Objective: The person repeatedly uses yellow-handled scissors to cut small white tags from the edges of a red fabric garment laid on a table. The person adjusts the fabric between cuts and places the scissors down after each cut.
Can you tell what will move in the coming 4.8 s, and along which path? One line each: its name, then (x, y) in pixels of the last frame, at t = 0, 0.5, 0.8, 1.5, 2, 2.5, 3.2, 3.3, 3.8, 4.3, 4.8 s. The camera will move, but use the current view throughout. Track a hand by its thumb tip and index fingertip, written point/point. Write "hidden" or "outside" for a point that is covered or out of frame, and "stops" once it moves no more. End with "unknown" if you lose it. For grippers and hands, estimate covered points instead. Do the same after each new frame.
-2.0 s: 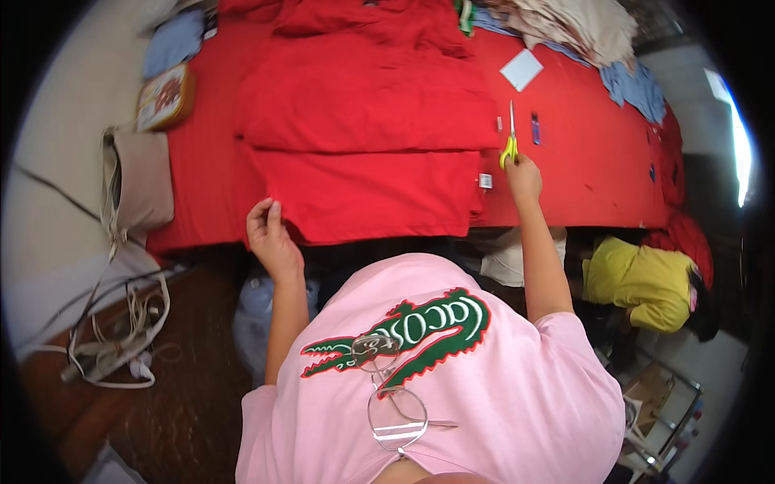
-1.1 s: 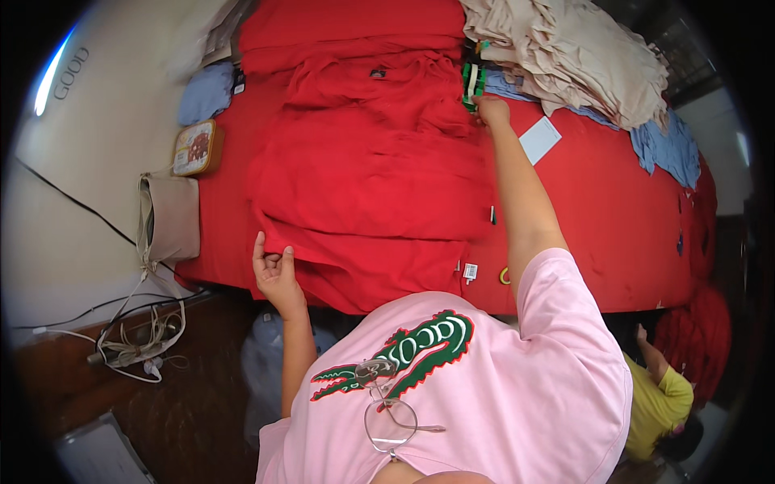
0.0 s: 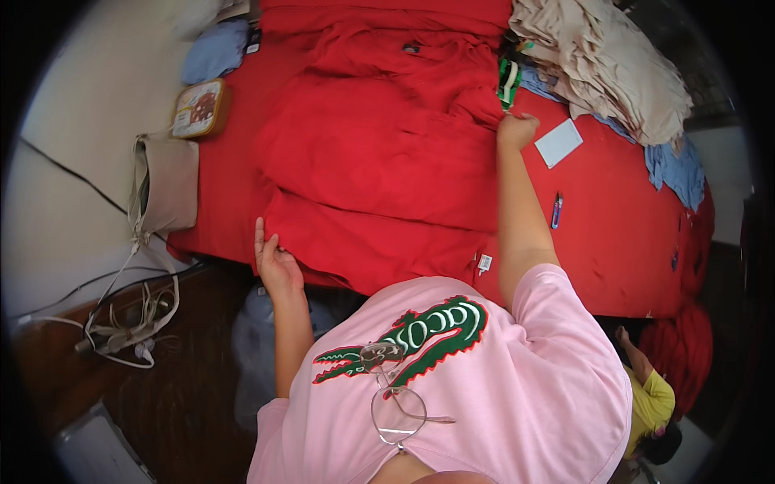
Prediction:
red shirt: (378, 240) (376, 225) (374, 221) (365, 205) (374, 226) (381, 158) stops
small white sticker: hidden (292, 216) (265, 237) (257, 247) hidden hidden hidden hidden hidden hidden hidden
left hand: (274, 234)/(263, 217) (263, 240)/(254, 227) (256, 250)/(248, 235) (250, 255)/(245, 244) (259, 251)/(256, 249) (245, 149)/(251, 137) (329, 285)/(337, 249) (330, 281)/(337, 250) (327, 275)/(323, 270) (323, 276)/(325, 267) (249, 256)/(244, 255)
right hand: (514, 114)/(524, 114) (297, 208)/(302, 192) (268, 230)/(271, 218) (327, 258)/(333, 241) (453, 294)/(464, 280) (534, 180)/(540, 168) (499, 289)/(498, 284) (500, 303)/(499, 299) (491, 272)/(502, 254) (457, 289)/(458, 280) (526, 283)/(526, 278)

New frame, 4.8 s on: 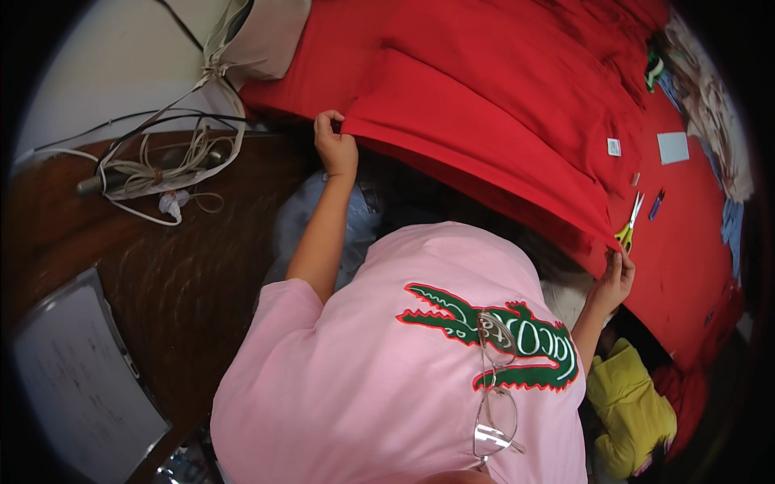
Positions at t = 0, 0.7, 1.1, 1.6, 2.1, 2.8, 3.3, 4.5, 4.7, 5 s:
red shirt: (484, 139) (471, 137) (479, 154) (483, 161) (461, 150) (468, 136) (530, 85) stops
left hand: (346, 122)/(342, 118) (326, 114)/(328, 108) (320, 122)/(324, 117) (322, 119)/(326, 118) (322, 124)/(321, 122) (313, 72)/(323, 73) (469, 159)/(473, 153) (498, 137)/(499, 129) (492, 143)/(492, 137) (540, 196)/(540, 189)
right hand: (619, 256)/(620, 251) (612, 258)/(612, 255) (578, 263)/(581, 258) (573, 261)/(576, 257) (595, 241)/(595, 239) (584, 220)/(581, 214) (616, 226)/(626, 216) (587, 245)/(591, 237) (616, 240)/(623, 242) (615, 235)/(622, 242)

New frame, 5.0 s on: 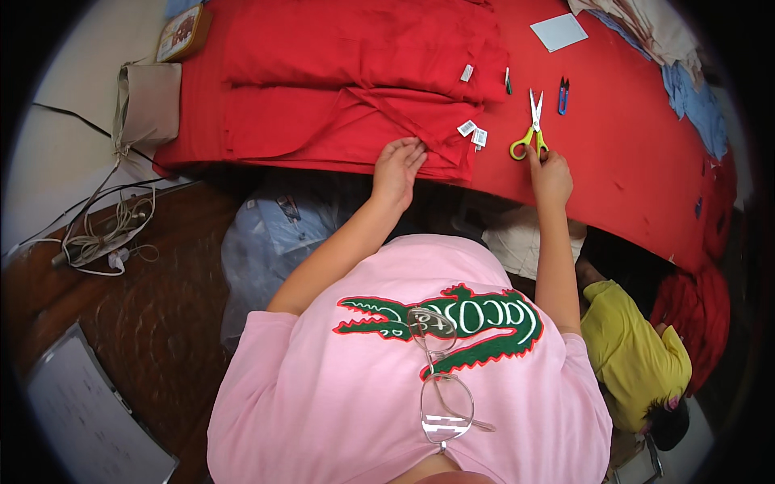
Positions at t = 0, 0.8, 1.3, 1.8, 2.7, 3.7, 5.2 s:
yellow-handled scissors: (535, 127) (472, 158) (463, 153) (463, 154) (455, 148) (442, 143) hidden
left hand: (411, 146)/(409, 139) (439, 137)/(427, 102) (441, 142)/(421, 101) (439, 142)/(419, 101) (436, 143)/(408, 97) (424, 145)/(387, 101) (389, 139)/(398, 132)
right hand: (530, 154)/(545, 159) (475, 184)/(494, 174) (467, 181)/(483, 174) (468, 182)/(483, 176) (459, 178)/(475, 165) (450, 174)/(462, 158) outside

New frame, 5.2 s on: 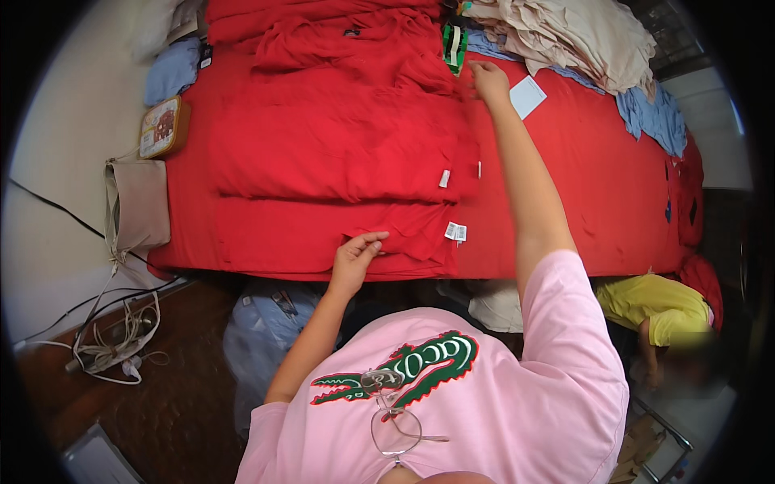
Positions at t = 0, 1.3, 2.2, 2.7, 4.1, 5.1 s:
red shirt: (339, 230) (322, 233) (323, 235) (325, 236) (301, 147) (347, 159)
left hand: (380, 243)/(386, 234) (383, 242)/(395, 237) (370, 227)/(378, 213) (371, 227)/(378, 211) (201, 108)/(210, 93) (369, 267)/(365, 260)
right hand: (474, 65)/(476, 69) (487, 83)/(504, 90) (390, 225)/(398, 215) (395, 227)/(408, 212) (493, 103)/(496, 99) (541, 213)/(550, 213)

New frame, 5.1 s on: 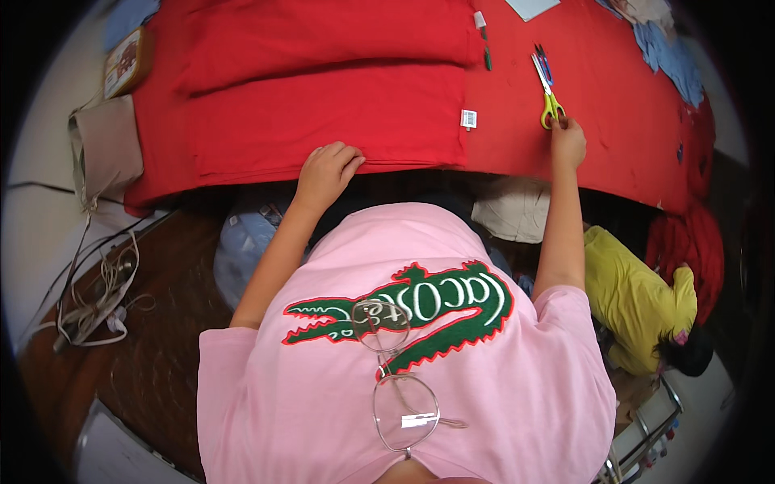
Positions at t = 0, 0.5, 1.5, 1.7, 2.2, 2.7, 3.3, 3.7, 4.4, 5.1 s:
yellow-handled scissors: (549, 94) (539, 101) (434, 137) (432, 138) (430, 140) (425, 137) (420, 134) (417, 135) (395, 131) (384, 132)
red shirt: (333, 121) (327, 118) (317, 108) (318, 107) (317, 105) (320, 105) (319, 107) (317, 104) stops
left hand: (363, 162)/(357, 155) (376, 159)/(373, 151) (401, 131)/(378, 99) (399, 131)/(374, 97) (397, 134)/(359, 94) (402, 136)/(362, 96) (385, 134)/(353, 98) (389, 137)/(350, 100) (376, 136)/(330, 104) (355, 136)/(308, 107)
right hand: (553, 117)/(562, 119) (541, 129)/(529, 125) (450, 161)/(464, 150) (448, 162)/(461, 151) (443, 165)/(459, 152) (441, 162)/(452, 148) (432, 159)/(447, 145) (429, 157)/(440, 146) (413, 154)/(423, 138) (403, 157)/(417, 139)

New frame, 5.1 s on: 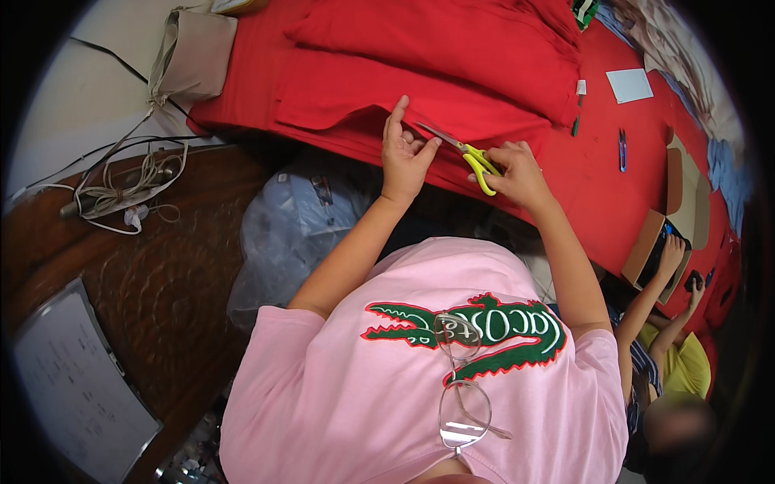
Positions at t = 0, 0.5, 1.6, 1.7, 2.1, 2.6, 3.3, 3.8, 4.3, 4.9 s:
yellow-handled scissors: (466, 149) (456, 145) (438, 135) (455, 132) (520, 163) (558, 202) (566, 181) (461, 128) (337, 108) (346, 107)
red shirt: (409, 99) (403, 99) (395, 98) (401, 105) (390, 113) (403, 114) (397, 107) (393, 104) (383, 94) (382, 89)
left hand: (437, 143)/(406, 98) (422, 134)/(394, 96) (412, 135)/(376, 100) (413, 142)/(381, 112) (371, 147)/(366, 131) (297, 124)/(292, 111) (286, 124)/(275, 113) (310, 111)/(292, 95) (310, 109)/(278, 85) (305, 100)/(276, 81)
right hand: (473, 178)/(491, 168) (465, 174)/(481, 163) (450, 160)/(464, 152) (454, 157)/(469, 150) (517, 176)/(525, 168) (545, 214)/(552, 212) (539, 193)/(547, 195) (466, 157)/(476, 140) (349, 131)/(367, 115) (359, 127)/(374, 119)

